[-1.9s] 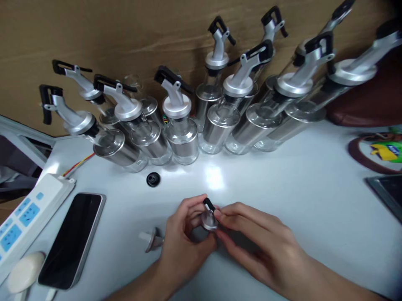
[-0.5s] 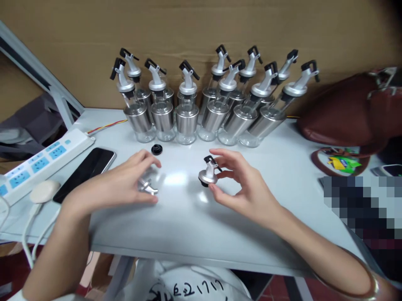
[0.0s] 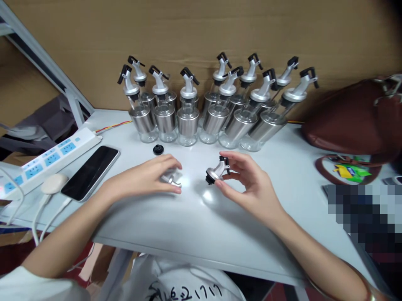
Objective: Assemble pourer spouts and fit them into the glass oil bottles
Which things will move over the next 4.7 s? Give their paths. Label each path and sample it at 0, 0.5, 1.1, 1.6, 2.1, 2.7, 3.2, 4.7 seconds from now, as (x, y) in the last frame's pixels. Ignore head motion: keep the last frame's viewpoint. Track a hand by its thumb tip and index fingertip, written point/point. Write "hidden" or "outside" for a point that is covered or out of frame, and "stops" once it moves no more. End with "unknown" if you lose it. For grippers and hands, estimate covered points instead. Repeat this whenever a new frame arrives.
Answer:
silver pourer spout with black lever: (217, 171) (220, 171) (248, 169) (244, 168) (266, 154) (254, 143) (277, 150) (246, 154)
glass oil bottle with steel sleeve: (171, 100) (171, 100) (171, 100) (171, 100) (180, 100) (191, 99) outside (227, 168)
left hand: (181, 185)/(181, 171) (169, 148)/(171, 145) (212, 189)/(220, 182) (229, 195)/(233, 199) (199, 55)/(205, 46) (193, 73)/(184, 69) unknown
right hand: (217, 180)/(219, 157) (218, 180)/(221, 158) (241, 164)/(253, 165) (246, 168)/(253, 158) (296, 141)/(296, 135) (293, 132)/(276, 131) (346, 141)/(376, 129) (240, 166)/(246, 138)

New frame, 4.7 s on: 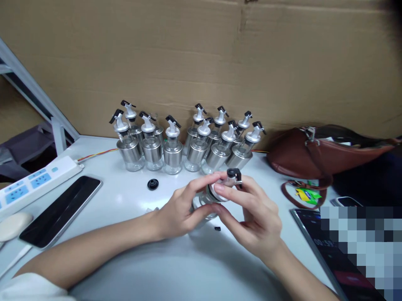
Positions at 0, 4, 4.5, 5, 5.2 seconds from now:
silver pourer spout with black lever: (225, 184) (174, 111) stops
glass oil bottle with steel sleeve: (206, 203) (175, 135) stops
left hand: (216, 211)/(221, 174) (152, 183)/(158, 177) (160, 221)/(178, 207) (167, 218)/(168, 219) (167, 216)/(170, 213)

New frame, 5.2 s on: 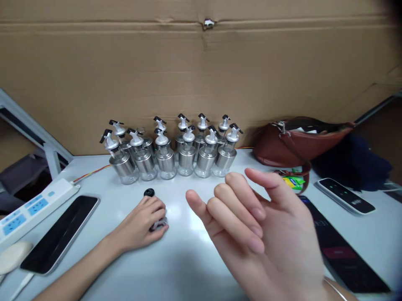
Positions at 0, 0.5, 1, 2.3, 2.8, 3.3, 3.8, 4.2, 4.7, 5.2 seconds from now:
glass oil bottle with steel sleeve: (225, 160) (225, 160) (225, 160) (196, 201) (181, 237) (186, 262) outside outside outside outside
silver pourer spout with black lever: (234, 134) (234, 134) (234, 134) (207, 172) (185, 215) (192, 240) (208, 241) (196, 285) outside outside
bare silver spout body: (160, 223) (148, 214) (140, 221) hidden (125, 227) stops
left hand: (165, 223)/(167, 219) (151, 212)/(151, 216) (140, 219)/(150, 216) (164, 223)/(166, 214) (196, 250)/(194, 221) (206, 262)/(201, 222) outside/(186, 247) (212, 290)/(202, 242) (215, 299)/(199, 245) (217, 300)/(204, 238)
right hand: (255, 162)/(269, 219) (239, 164)/(258, 210) (273, 134)/(262, 181) (205, 174)/(199, 171) (181, 233)/(175, 220) (181, 257)/(179, 252) (193, 263)/(198, 241) outside/(184, 282) outside/(211, 276) (245, 299)/(310, 272)

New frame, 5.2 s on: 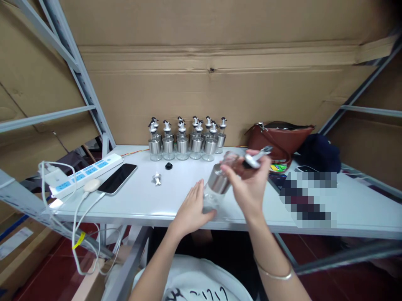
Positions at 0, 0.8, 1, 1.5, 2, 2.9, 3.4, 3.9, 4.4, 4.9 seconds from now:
glass oil bottle with steel sleeve: (218, 181) (225, 147) stops
silver pourer spout with black lever: (256, 158) (242, 130) (204, 152) (181, 182) (188, 186) (186, 186) (187, 186) (193, 191) (195, 193) (195, 188)
black spout lever: hidden hidden hidden hidden hidden (204, 161) (211, 167) stops
left hand: (214, 212)/(208, 181) (209, 204)/(207, 182) (203, 195)/(187, 171) (190, 183)/(186, 181) (201, 193)/(191, 192) (200, 192)/(193, 189) (198, 190)/(190, 184) (204, 197)/(201, 192) (206, 193)/(205, 191) (203, 191)/(200, 191)
right hand: (223, 164)/(247, 153) (229, 131)/(232, 126) (196, 160)/(201, 158) (186, 195)/(188, 190) (188, 185)/(189, 182) (203, 162)/(202, 158) (210, 165)/(211, 161) (194, 185)/(196, 189) (198, 185)/(195, 188) (196, 179)/(197, 185)

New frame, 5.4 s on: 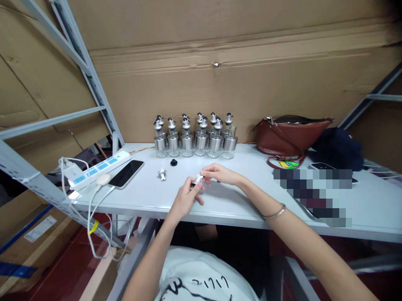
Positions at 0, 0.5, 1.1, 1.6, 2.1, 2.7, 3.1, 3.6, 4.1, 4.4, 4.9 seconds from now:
silver pourer spout with black lever: (197, 181) (193, 179) (195, 180) (197, 181) (197, 181) (197, 182) (197, 182) (198, 182) (197, 182) (196, 182) (194, 166)
small black spout cap: hidden (207, 166) (222, 164) (219, 175) (216, 179) (225, 170) (224, 175) (220, 180) stops
left hand: (201, 182)/(201, 186) (197, 178)/(194, 184) (201, 181)/(196, 185) (202, 182)/(197, 185) (202, 184)/(198, 186) (202, 184)/(198, 186) (202, 184)/(198, 186) (202, 185)/(198, 186) (202, 185)/(198, 187) (199, 184)/(198, 187) (201, 161)/(201, 160)
right hand: (198, 174)/(201, 181) (204, 166)/(204, 168) (217, 166)/(215, 164) (220, 177)/(220, 177) (212, 180)/(213, 180) (224, 171)/(223, 170) (222, 175)/(222, 175) (220, 180)/(219, 180) (218, 180)/(218, 180) (216, 176)/(216, 176) (194, 161)/(197, 167)

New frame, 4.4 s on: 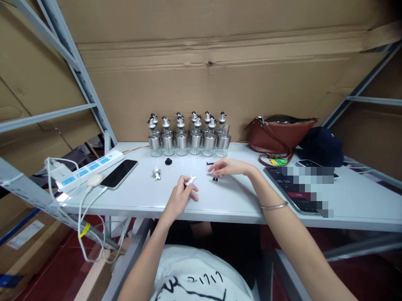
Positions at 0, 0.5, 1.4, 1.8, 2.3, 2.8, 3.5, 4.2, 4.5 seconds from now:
silver pourer spout with black lever: (190, 181) (188, 164) (193, 164) (190, 155) (196, 148) (168, 160) (167, 171) stops
black rubber stopper: hidden hidden hidden (186, 155) (172, 157) (160, 159) stops
left hand: (193, 182)/(192, 186) (195, 159)/(195, 159) (193, 161)/(194, 155) (190, 153)/(189, 148) (159, 140)/(156, 135) (167, 157)/(167, 154) (172, 161)/(171, 158) (167, 160)/(166, 158) (157, 141)/(154, 137)
right hand: (210, 174)/(210, 174) (188, 160)/(192, 165) (191, 166)/(189, 169) (188, 161)/(188, 160) (195, 151)/(195, 150) (169, 164)/(169, 160) (170, 178)/(170, 174) (176, 163)/(177, 160) unknown

